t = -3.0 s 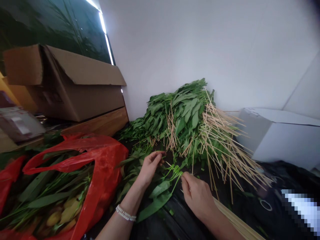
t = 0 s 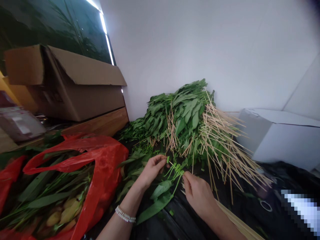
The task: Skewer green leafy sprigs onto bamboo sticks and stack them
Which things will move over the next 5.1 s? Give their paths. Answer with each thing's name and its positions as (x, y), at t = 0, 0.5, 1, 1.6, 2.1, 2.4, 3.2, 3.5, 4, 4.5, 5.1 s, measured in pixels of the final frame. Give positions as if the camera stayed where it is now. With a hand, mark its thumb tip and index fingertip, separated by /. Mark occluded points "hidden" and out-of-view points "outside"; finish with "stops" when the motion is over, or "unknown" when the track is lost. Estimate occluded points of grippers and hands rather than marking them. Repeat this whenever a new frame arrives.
bamboo skewer with leafy greens: (178, 169) (179, 169) (179, 169) (178, 169) (179, 170) (178, 171) (165, 189) (163, 195) (161, 198) (167, 182) (175, 170)
left hand: (169, 159)/(169, 161) (168, 159)/(168, 161) (168, 159)/(170, 160) (168, 159)/(168, 159) (170, 162)/(169, 162) (170, 164)/(169, 163) (157, 152)/(161, 152) (162, 154)/(166, 155) (158, 171)/(161, 166) (160, 153)/(159, 151) (164, 157)/(164, 154)
right hand: (186, 178)/(185, 185) (186, 178)/(186, 184) (186, 178)/(186, 185) (187, 178)/(186, 185) (187, 180)/(186, 185) (187, 180)/(186, 186) (178, 195)/(178, 201) (177, 200)/(175, 206) (175, 202)/(174, 208) (179, 189)/(181, 197) (182, 178)/(183, 189)

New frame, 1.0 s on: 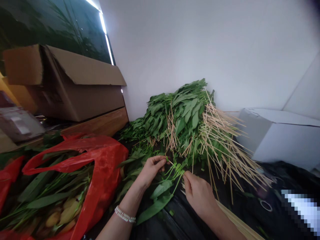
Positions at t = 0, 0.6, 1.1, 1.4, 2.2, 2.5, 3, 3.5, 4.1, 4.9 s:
bamboo skewer with leafy greens: (178, 169) (178, 169) (179, 170) (178, 171) (165, 189) (163, 195) (161, 198) (167, 182) (175, 170) (177, 169)
green leafy sprig: hidden hidden hidden hidden hidden hidden (155, 167) (157, 164) (158, 167) (162, 171)
left hand: (168, 159)/(170, 159) (168, 159)/(168, 159) (170, 162)/(169, 162) (169, 164)/(169, 163) (157, 152)/(161, 152) (162, 154)/(166, 155) (158, 170)/(161, 166) (159, 153)/(159, 151) (163, 157)/(164, 154) (167, 161)/(167, 158)
right hand: (186, 177)/(186, 185) (187, 178)/(186, 185) (187, 179)/(186, 185) (187, 180)/(186, 186) (178, 195)/(178, 201) (177, 200)/(176, 206) (175, 202)/(174, 208) (179, 189)/(181, 197) (182, 178)/(183, 189) (184, 178)/(184, 187)

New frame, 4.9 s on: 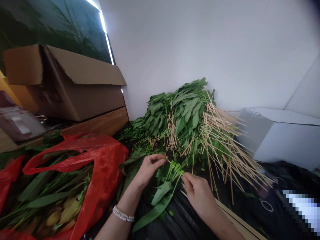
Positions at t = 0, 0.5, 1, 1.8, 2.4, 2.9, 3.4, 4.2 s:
bamboo skewer with leafy greens: (177, 169) (177, 169) (177, 169) (177, 169) (177, 171) (184, 159) (194, 154) (189, 187)
left hand: (167, 160)/(167, 158) (167, 160)/(167, 157) (167, 161)/(167, 158) (168, 162)/(168, 163) (172, 166)/(172, 166) (164, 170)/(169, 164) (150, 151)/(151, 146) (153, 155)/(155, 151)
right hand: (184, 178)/(184, 186) (185, 178)/(183, 187) (184, 178)/(184, 188) (184, 179)/(184, 189) (184, 178)/(182, 186) (195, 168)/(191, 165) (202, 168)/(198, 163) (197, 190)/(193, 180)

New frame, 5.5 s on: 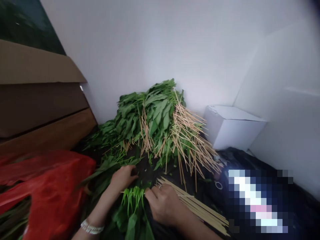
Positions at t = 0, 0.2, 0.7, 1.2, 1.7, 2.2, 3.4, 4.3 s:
bamboo skewer with leafy greens: (136, 193) (138, 190) (143, 183) (150, 167) (148, 168) (148, 170) (147, 170) (146, 171)
green leafy sprig: hidden hidden (140, 167) (134, 173) (133, 178) (134, 180) stops
left hand: (136, 177)/(136, 173) (135, 174)/(135, 174) (145, 165)/(145, 162) (136, 160)/(139, 161) (138, 164)/(141, 163) (138, 165)/(141, 163) (139, 168)/(142, 166) (142, 169)/(144, 168)
right hand: (152, 201)/(150, 200) (152, 199)/(151, 198) (155, 191)/(154, 191) (165, 179)/(160, 172) (163, 181)/(158, 173) (163, 181)/(157, 173) stops

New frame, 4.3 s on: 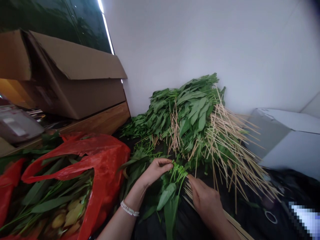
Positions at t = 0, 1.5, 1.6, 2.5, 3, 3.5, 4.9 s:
bamboo skewer with leafy greens: (181, 171) (189, 140) (201, 128) (201, 60) (207, 77) (211, 74) (211, 74)
left hand: (175, 167)/(176, 166) (172, 172)/(169, 172) (173, 173)/(173, 170) (171, 173)/(175, 169) (170, 173)/(174, 169) (173, 172)/(176, 169) (156, 162)/(158, 154)
right hand: (195, 185)/(187, 175) (216, 170)/(210, 162) (222, 165)/(216, 157) (214, 78)/(213, 72) (219, 91)/(221, 88) (230, 150)/(217, 140) (193, 192)/(183, 186)

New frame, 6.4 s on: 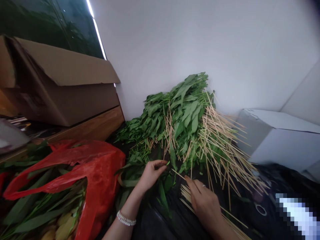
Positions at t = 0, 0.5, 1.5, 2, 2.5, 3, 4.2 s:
thin bamboo stick: (184, 178) (184, 178) (185, 179) (184, 180) (183, 182) (184, 182) (175, 196)
green sprig with a long leaf: (162, 189) (163, 192) (163, 193) (163, 194) (164, 196) (164, 196) (161, 219)
left hand: (168, 167)/(169, 164) (172, 169)/(172, 166) (174, 171)/(173, 169) (172, 168)/(173, 168) (175, 174)/(175, 175) (176, 175)/(176, 176) (158, 158)/(159, 160)
right hand: (193, 189)/(186, 177) (193, 188)/(186, 177) (192, 189)/(186, 178) (191, 190)/(185, 178) (192, 193)/(183, 180) (191, 190)/(184, 182) (184, 201)/(181, 205)

